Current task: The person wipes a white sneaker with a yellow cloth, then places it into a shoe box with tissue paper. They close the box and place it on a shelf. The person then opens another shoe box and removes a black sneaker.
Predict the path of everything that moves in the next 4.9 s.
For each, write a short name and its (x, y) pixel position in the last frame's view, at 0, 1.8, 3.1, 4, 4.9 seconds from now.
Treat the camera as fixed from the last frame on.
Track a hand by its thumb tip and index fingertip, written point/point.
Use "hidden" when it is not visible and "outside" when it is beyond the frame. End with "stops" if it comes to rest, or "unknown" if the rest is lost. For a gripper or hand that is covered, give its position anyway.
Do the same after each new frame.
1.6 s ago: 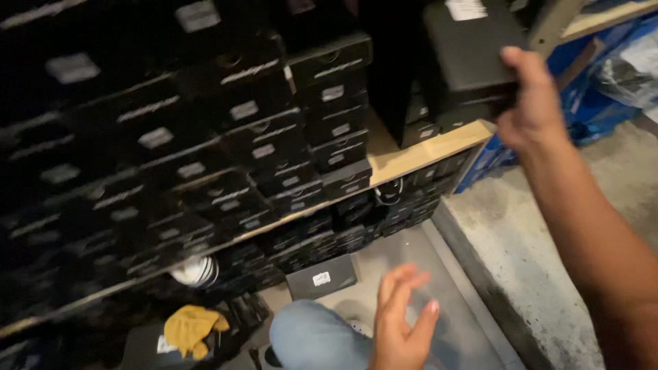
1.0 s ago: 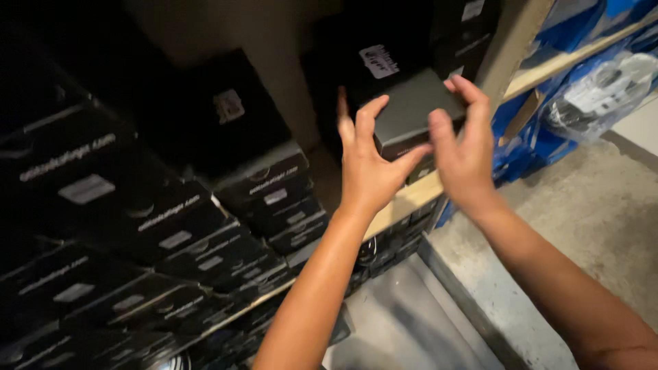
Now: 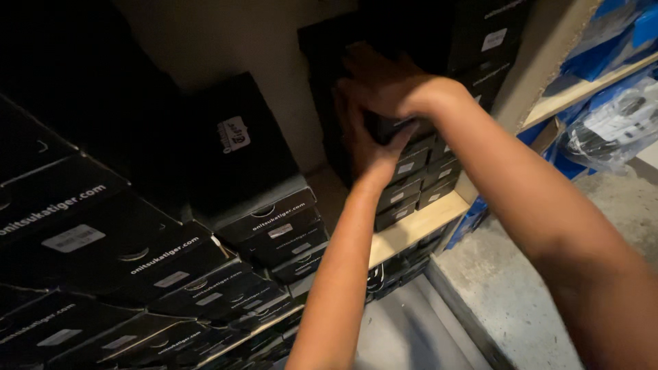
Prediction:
black shoe box with hinged lid: hidden outside outside (231, 212) (228, 214)
left hand: (415, 131)/(353, 92) outside (166, 222)/(174, 216) (195, 227)/(204, 222) (193, 226)/(197, 221)
right hand: (342, 93)/(344, 68) (403, 80)/(409, 93) (329, 257)/(323, 248) (272, 236)/(268, 193) (277, 249)/(266, 205)

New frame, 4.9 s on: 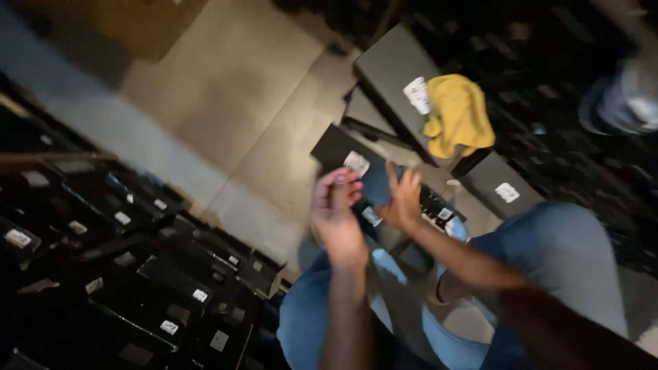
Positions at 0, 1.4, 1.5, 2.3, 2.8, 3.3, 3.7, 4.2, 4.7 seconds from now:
black shoe box with hinged lid: (355, 164) outside outside outside outside outside outside outside outside
left hand: (342, 184)/(346, 177) outside outside outside outside outside outside outside outside
right hand: (374, 216)/(389, 167) outside outside outside outside outside outside outside outside

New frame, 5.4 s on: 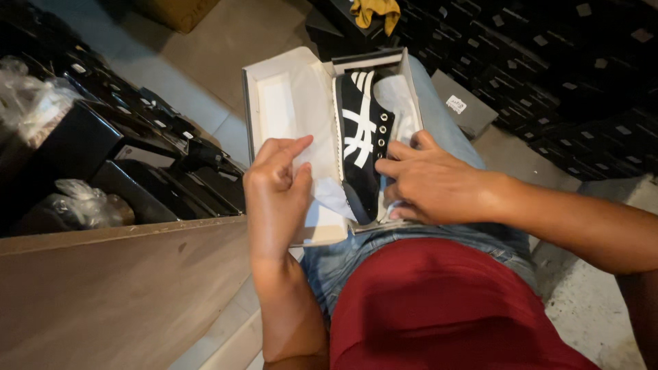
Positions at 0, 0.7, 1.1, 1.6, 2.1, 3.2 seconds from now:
black shoe box with hinged lid: (331, 147) (330, 146) (330, 146) (330, 146) (337, 126) (361, 84)
black sneaker with white stripes: (360, 142) (364, 136) (347, 145) (370, 125) hidden (485, 87)
white tissue paper sheet: (311, 132) (291, 129) stops
left hand: (304, 173)/(312, 143) (303, 167)/(294, 148) (348, 178)/(325, 134) (357, 182)/(338, 133) (362, 170)/(349, 134) (418, 155)/(406, 129)
right hand: (395, 222)/(406, 206) (397, 124)/(383, 104) (356, 145)/(360, 124) (390, 107)/(403, 91) unknown

